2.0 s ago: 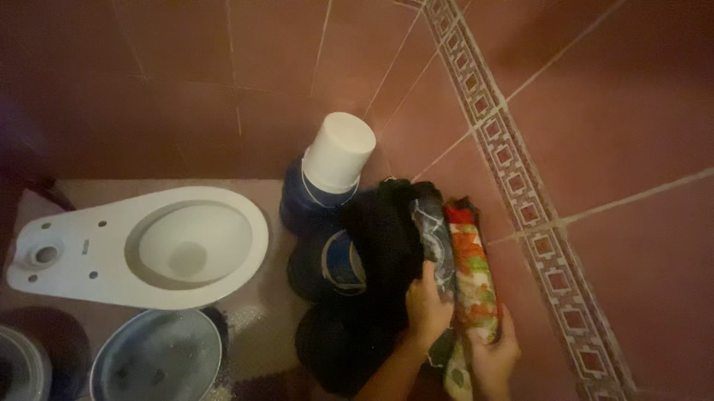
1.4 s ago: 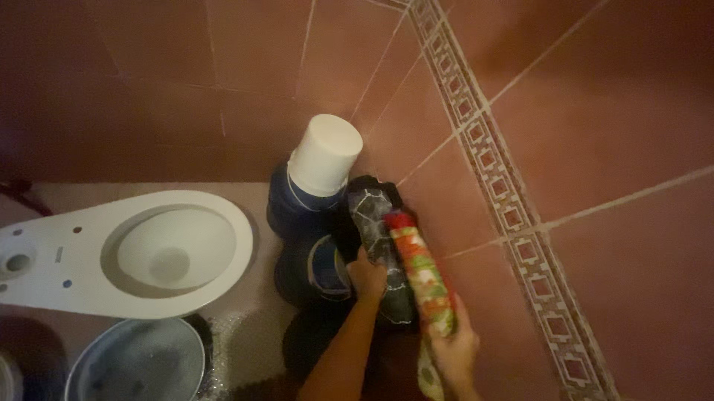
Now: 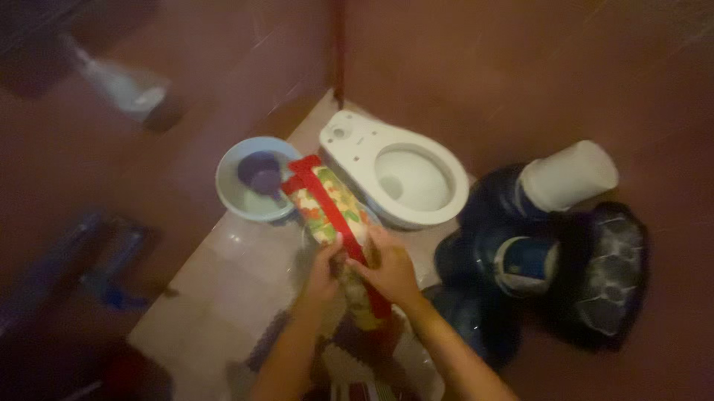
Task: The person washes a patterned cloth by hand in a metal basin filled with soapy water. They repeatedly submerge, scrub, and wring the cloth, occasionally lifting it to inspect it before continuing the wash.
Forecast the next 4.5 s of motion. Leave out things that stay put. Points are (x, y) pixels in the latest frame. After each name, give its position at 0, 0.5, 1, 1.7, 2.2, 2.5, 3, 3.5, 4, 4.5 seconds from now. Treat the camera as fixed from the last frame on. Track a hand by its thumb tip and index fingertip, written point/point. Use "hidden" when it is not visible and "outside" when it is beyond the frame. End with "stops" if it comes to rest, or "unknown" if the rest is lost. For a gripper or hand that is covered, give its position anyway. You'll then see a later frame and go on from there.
floral cloth with red trim and dark backing: (340, 239) (297, 286) (276, 305) (246, 315) (222, 321) (234, 355) (219, 359) (226, 355) (251, 341) (248, 347)
left hand: (340, 240)/(348, 232) (306, 308)/(305, 292) (278, 323)/(263, 296) (246, 327)/(233, 312) (221, 325)/(199, 313) (214, 340)/(205, 318) (194, 330)/(192, 314) (211, 356)/(209, 345) (232, 371)/(233, 364) (235, 362)/(237, 359)
right hand: (348, 261)/(371, 221) (299, 320)/(320, 267) (274, 322)/(292, 289) (248, 334)/(254, 315) (239, 331)/(238, 318) (236, 314)/(225, 310) (208, 325)/(192, 315) (229, 367)/(226, 333) (243, 341)/(249, 320) (248, 336)/(250, 325)

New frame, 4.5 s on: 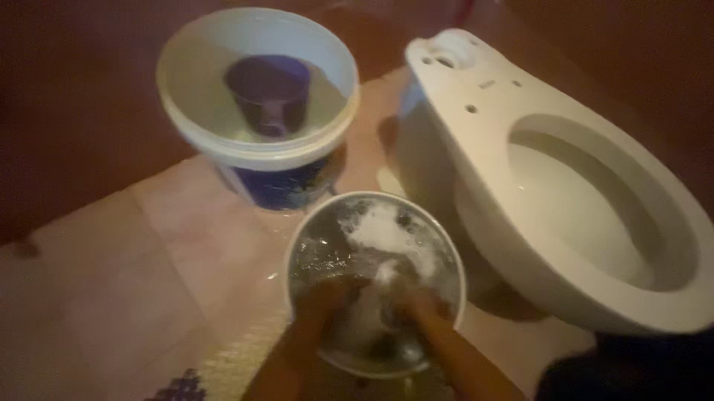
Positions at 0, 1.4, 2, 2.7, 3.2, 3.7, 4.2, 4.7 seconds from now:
floral cloth with red trim and dark backing: (374, 306) (512, 182) (373, 282) (381, 280) (452, 265) (444, 247) (377, 264) (374, 268)
left hand: (350, 305)/(352, 304) outside (359, 279)/(359, 270) (361, 264)/(370, 260) (389, 160)/(423, 129) (393, 149)/(415, 131) (345, 280)/(354, 252) (341, 293)/(348, 275)
right hand: (384, 295)/(392, 286) (678, 37)/(680, 40) (385, 279)/(400, 281) (389, 302)/(405, 282) (520, 200)/(538, 171) (515, 193)/(536, 162) (411, 274)/(411, 257) (393, 277)/(392, 276)

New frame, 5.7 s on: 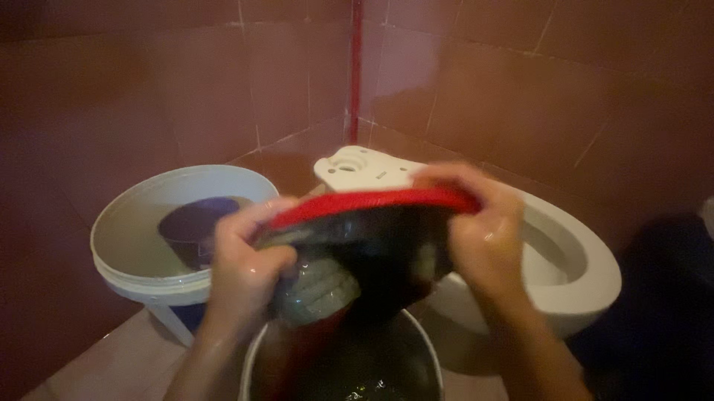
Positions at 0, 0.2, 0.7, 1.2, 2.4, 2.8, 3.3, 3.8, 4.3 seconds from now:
floral cloth with red trim and dark backing: (357, 267) (359, 267) (335, 361) (329, 383) (337, 302) (330, 379) outside (333, 366) (335, 241)
left hand: (286, 259)/(304, 214) (281, 255)/(300, 217) (313, 369)/(318, 355) (322, 398)/(323, 394) (275, 265)/(297, 234) (310, 359)/(310, 339) outside/(322, 392) (304, 333)/(304, 317) (280, 209)/(283, 171)
right hand: (460, 224)/(422, 183) (450, 220)/(413, 190) (365, 372)/(352, 361) (363, 389)/(346, 380) (418, 239)/(408, 231) (354, 366)/(353, 355) (358, 388)/(350, 375) (358, 330)/(354, 324) (418, 167)/(402, 147)

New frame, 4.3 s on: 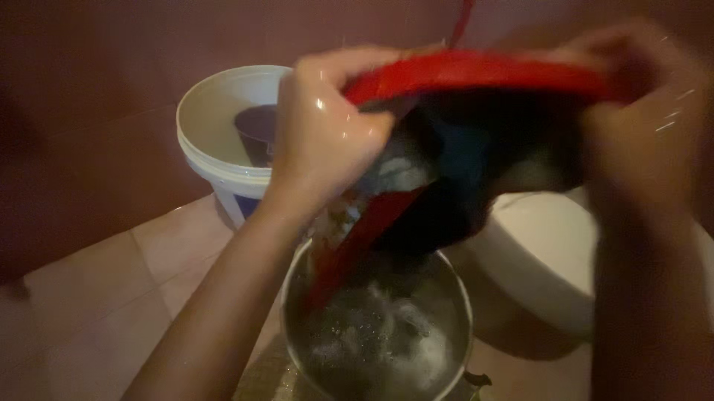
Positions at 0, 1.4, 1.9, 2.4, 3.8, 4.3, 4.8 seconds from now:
floral cloth with red trim and dark backing: (435, 162) (371, 330) (378, 274) (459, 149) (383, 328) (421, 256) (421, 238)
left hand: (387, 105)/(404, 57) (348, 333)/(352, 323) (343, 213)/(358, 206) (388, 20)/(391, 18) (357, 314)/(368, 313) (380, 172)/(395, 164) (360, 126)/(382, 119)
right hand: (579, 94)/(571, 58) (388, 329)/(385, 319) (436, 260)/(431, 249) (622, 135)/(600, 94) (408, 335)/(410, 328) (500, 237)/(500, 223) (510, 196)/(512, 178)

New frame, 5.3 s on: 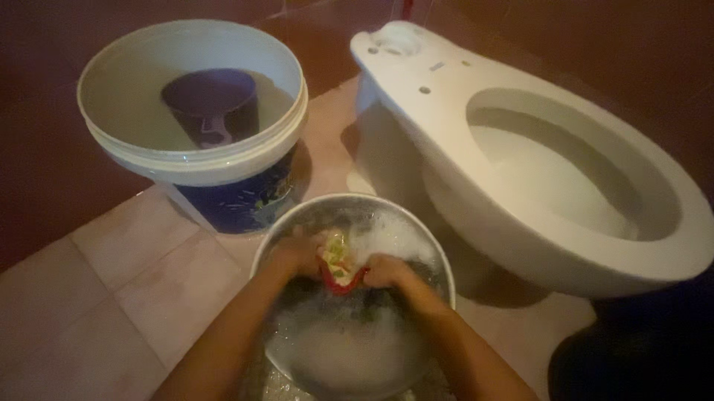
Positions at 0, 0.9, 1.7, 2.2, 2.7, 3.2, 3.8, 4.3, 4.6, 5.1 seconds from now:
floral cloth with red trim and dark backing: (344, 276) (355, 279) (400, 174) (345, 270) (343, 274) (343, 290) (353, 220) (396, 141) (345, 253) (356, 283)
left hand: (311, 264)/(323, 259) (316, 259)/(327, 249) outside (330, 243)/(324, 229) (316, 305)/(321, 277) (311, 304)/(317, 292) (305, 179)/(313, 163) (323, 64)/outside (314, 242)/(310, 234) (334, 297)/(327, 281)
right hand: (356, 283)/(361, 278) (378, 271)/(378, 261) (563, 65)/(553, 16) (370, 258)/(370, 252) (365, 290)/(370, 283) (366, 296)/(365, 291) (407, 174)/(395, 159) (522, 33)/outside (378, 224)/(373, 216) (406, 304)/(403, 284)

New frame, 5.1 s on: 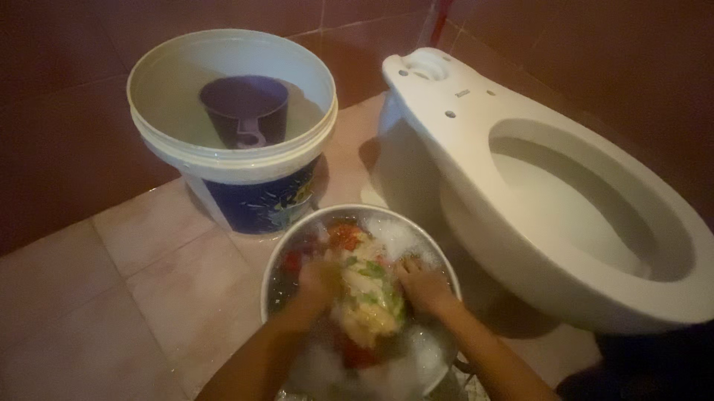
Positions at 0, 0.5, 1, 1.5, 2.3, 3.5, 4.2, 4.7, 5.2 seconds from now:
floral cloth with red trim and dark backing: (363, 292) (352, 286) (350, 278) (379, 285) (374, 285) (359, 283) (352, 270) (392, 246) (384, 272)
left hand: (340, 304)/(334, 287) (398, 354)/(394, 317) (399, 333)/(392, 284) (337, 232)/(345, 222) (339, 254)/(344, 247) (329, 260)/(325, 244) (329, 279)/(328, 276) (363, 165)/(360, 159) (366, 212)/(353, 204)
right hand: (411, 317)/(409, 297) (409, 315)/(406, 303) (413, 305)/(410, 301) (392, 266)/(399, 252) (409, 290)/(404, 281) (366, 263)/(376, 266) (361, 263)/(367, 270) (423, 199)/(434, 212) (403, 233)/(428, 240)

